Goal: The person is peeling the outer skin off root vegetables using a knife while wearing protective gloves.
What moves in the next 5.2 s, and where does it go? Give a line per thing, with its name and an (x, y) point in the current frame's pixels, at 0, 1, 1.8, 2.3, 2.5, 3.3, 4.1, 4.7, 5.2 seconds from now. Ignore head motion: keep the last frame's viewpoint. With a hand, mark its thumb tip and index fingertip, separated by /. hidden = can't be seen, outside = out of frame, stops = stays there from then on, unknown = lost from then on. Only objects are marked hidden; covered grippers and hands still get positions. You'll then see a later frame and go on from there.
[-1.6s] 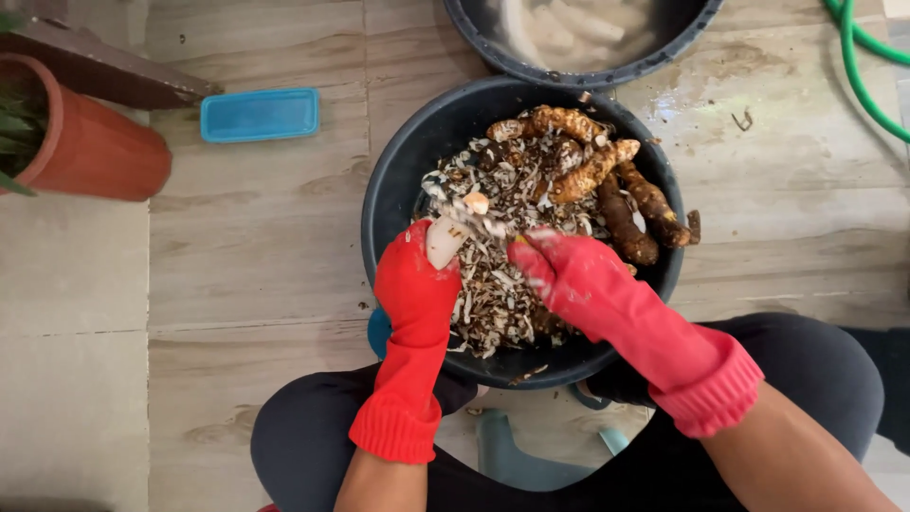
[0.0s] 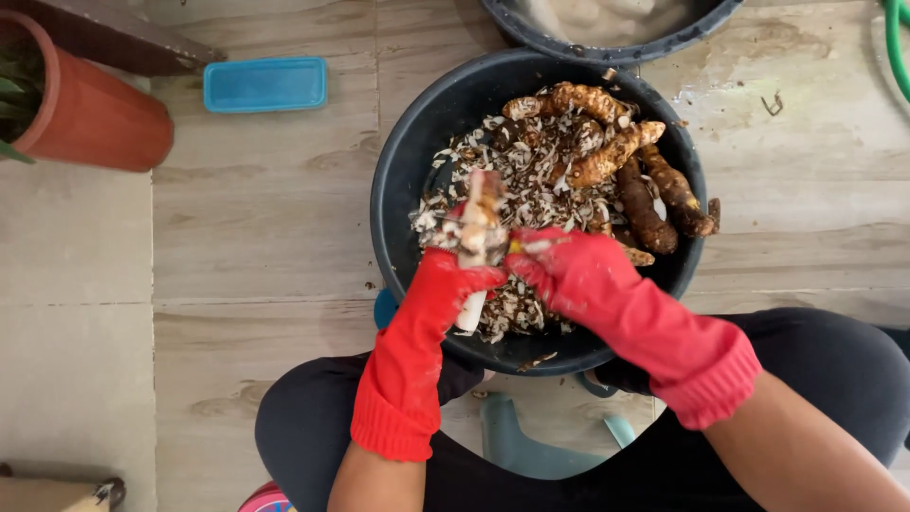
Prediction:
metal peeling knife: (481, 242) (526, 139) (520, 129) (500, 158) (529, 132) (492, 160) (477, 202) (497, 160) (506, 156)
white peeled root: (478, 256) (495, 245) (488, 249) (492, 247) (494, 252) (490, 254) (481, 259) (498, 264) (510, 266)
left hand: (509, 265)/(498, 230) (513, 271)/(482, 208) (523, 278)/(500, 199) (517, 273)/(496, 207) (518, 278)/(502, 212) (516, 278)/(502, 221) (509, 263)/(491, 223) (516, 267)/(512, 226) (553, 270)/(524, 217)
right hand: (512, 263)/(518, 245) (548, 196)/(562, 187) (548, 185)/(559, 172) (539, 209)/(540, 204) (575, 187)/(576, 182) (595, 161)/(594, 164) (517, 228)/(528, 210) (527, 205)/(526, 199) (542, 205)/(534, 195)

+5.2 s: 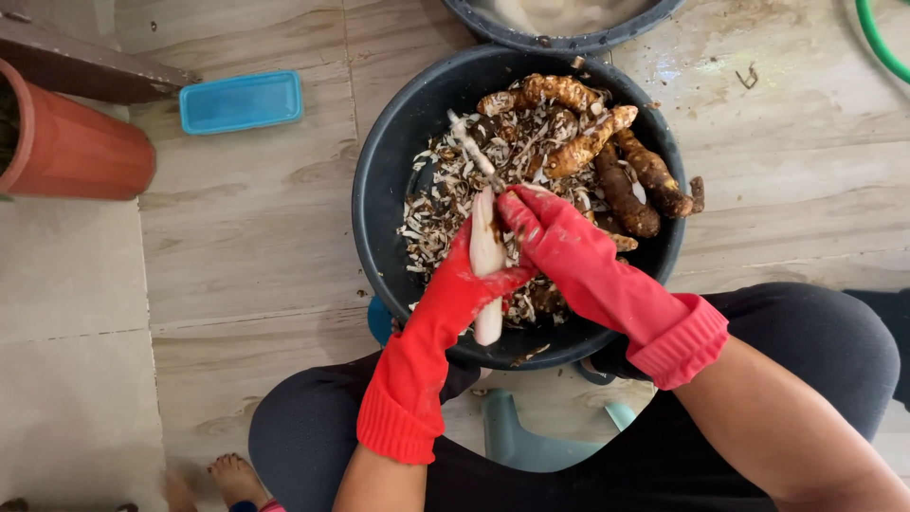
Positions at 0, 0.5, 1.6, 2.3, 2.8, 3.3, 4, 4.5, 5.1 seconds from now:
metal peeling knife: (476, 154) (461, 180) (456, 212) (488, 136) (439, 233) (484, 142) (451, 230) (505, 125) (446, 238)
white peeled root: (488, 263) (461, 254) (455, 247) (458, 254) (447, 236) (462, 248) (437, 234) (471, 258) (438, 231)
left hand: (528, 264)/(499, 212) (489, 278)/(472, 233) (487, 268)/(468, 220) (492, 273)/(476, 218) (468, 252)/(459, 226) (497, 278)/(471, 229) (466, 258)/(441, 217) (506, 293)/(492, 235) (462, 264)/(443, 221)
right hand: (515, 199)/(509, 190) (497, 227)/(491, 203) (507, 215)/(506, 190) (529, 178)/(532, 170) (481, 256)/(490, 256) (486, 249)/(492, 231) (493, 255)/(498, 239) (531, 172)/(540, 174) (490, 264)/(496, 242)

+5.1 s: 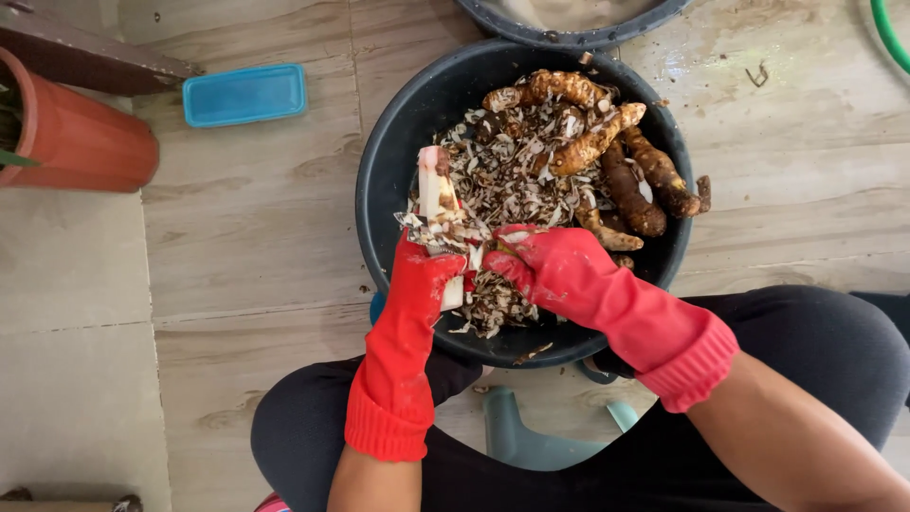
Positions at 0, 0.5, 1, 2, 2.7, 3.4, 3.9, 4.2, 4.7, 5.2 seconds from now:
metal peeling knife: (449, 235) (457, 228) (492, 166) (474, 178) (495, 135) (460, 198) (449, 204) (458, 189) (461, 179) (504, 123)
white peeled root: (442, 228) (440, 230) (463, 231) (469, 235) (488, 243) (465, 229) (462, 245) (466, 244) (471, 250) (477, 248)
left hand: (466, 260)/(447, 218) (477, 257)/(457, 221) (494, 265)/(482, 227) (487, 265)/(463, 225) (508, 267)/(491, 226) (491, 260)/(474, 228) (491, 271)/(477, 236) (497, 276)/(488, 237) (500, 283)/(494, 246) (497, 281)/(481, 235)
right hand: (494, 261)/(500, 239) (491, 249)/(513, 267) (519, 204)/(529, 182) (499, 225)/(512, 226) (520, 182)/(502, 191) (502, 219)/(511, 204) (498, 237)/(501, 222) (509, 214)/(518, 199) (497, 230)/(504, 219) (551, 167)/(545, 175)

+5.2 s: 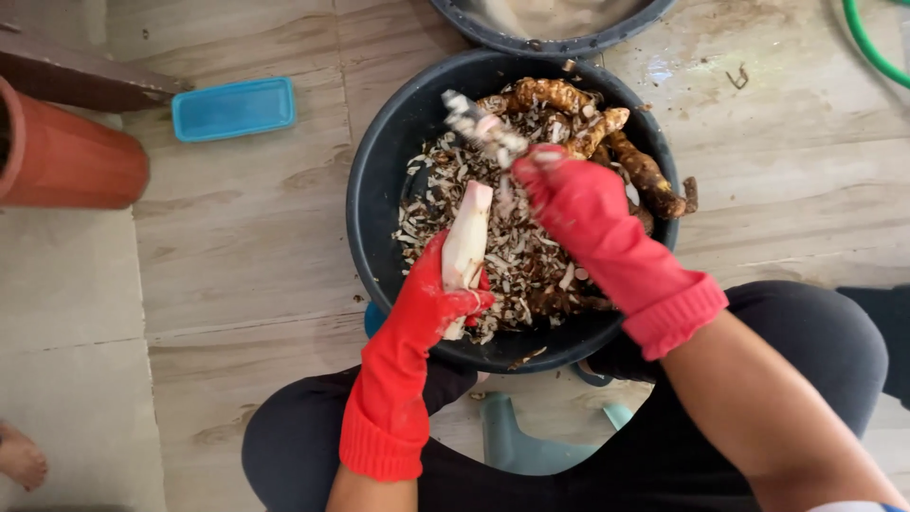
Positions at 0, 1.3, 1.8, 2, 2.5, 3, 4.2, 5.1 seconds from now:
metal peeling knife: (486, 131) (490, 141) (522, 165) (502, 202) (588, 161) (605, 139) (673, 55) (485, 220)
white peeled root: (464, 255) (452, 240) (442, 218) (466, 225) (520, 134) (557, 22) stops
orange-brown unpeeled root: (593, 137) (593, 137) (593, 137) (593, 137) (593, 137) (593, 137) (574, 168) (471, 251)
left hand: (484, 287)/(467, 241) (461, 262)/(472, 218) (414, 191)/(452, 185) (440, 187)/(458, 187) (536, 91)/(539, 104) (523, 79)/(526, 80) (565, 210)/(568, 202) (502, 266)/(478, 222)
right hand: (533, 173)/(528, 181) (521, 184)/(537, 172) (562, 220)/(571, 199) (555, 238)/(563, 215) (639, 204)/(630, 201) (659, 189)/(658, 177) (713, 110)/(672, 124) (520, 250)/(524, 220)

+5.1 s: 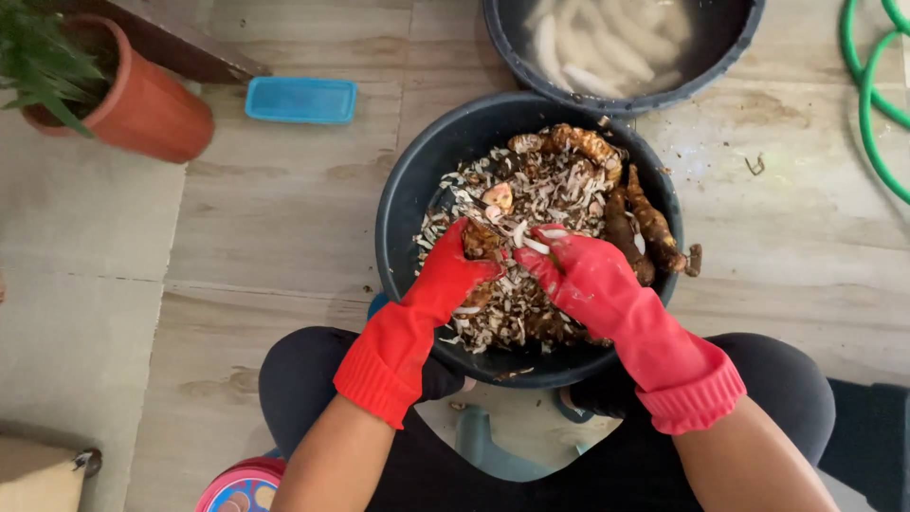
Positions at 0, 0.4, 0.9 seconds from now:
orange-brown unpeeled root: (482, 250) (469, 234) (479, 236)
left hand: (507, 271)/(492, 228) (480, 259)/(467, 215) (504, 259)/(491, 216)
right hand: (527, 258)/(536, 233) (508, 239)/(514, 226) (528, 246)/(546, 256)

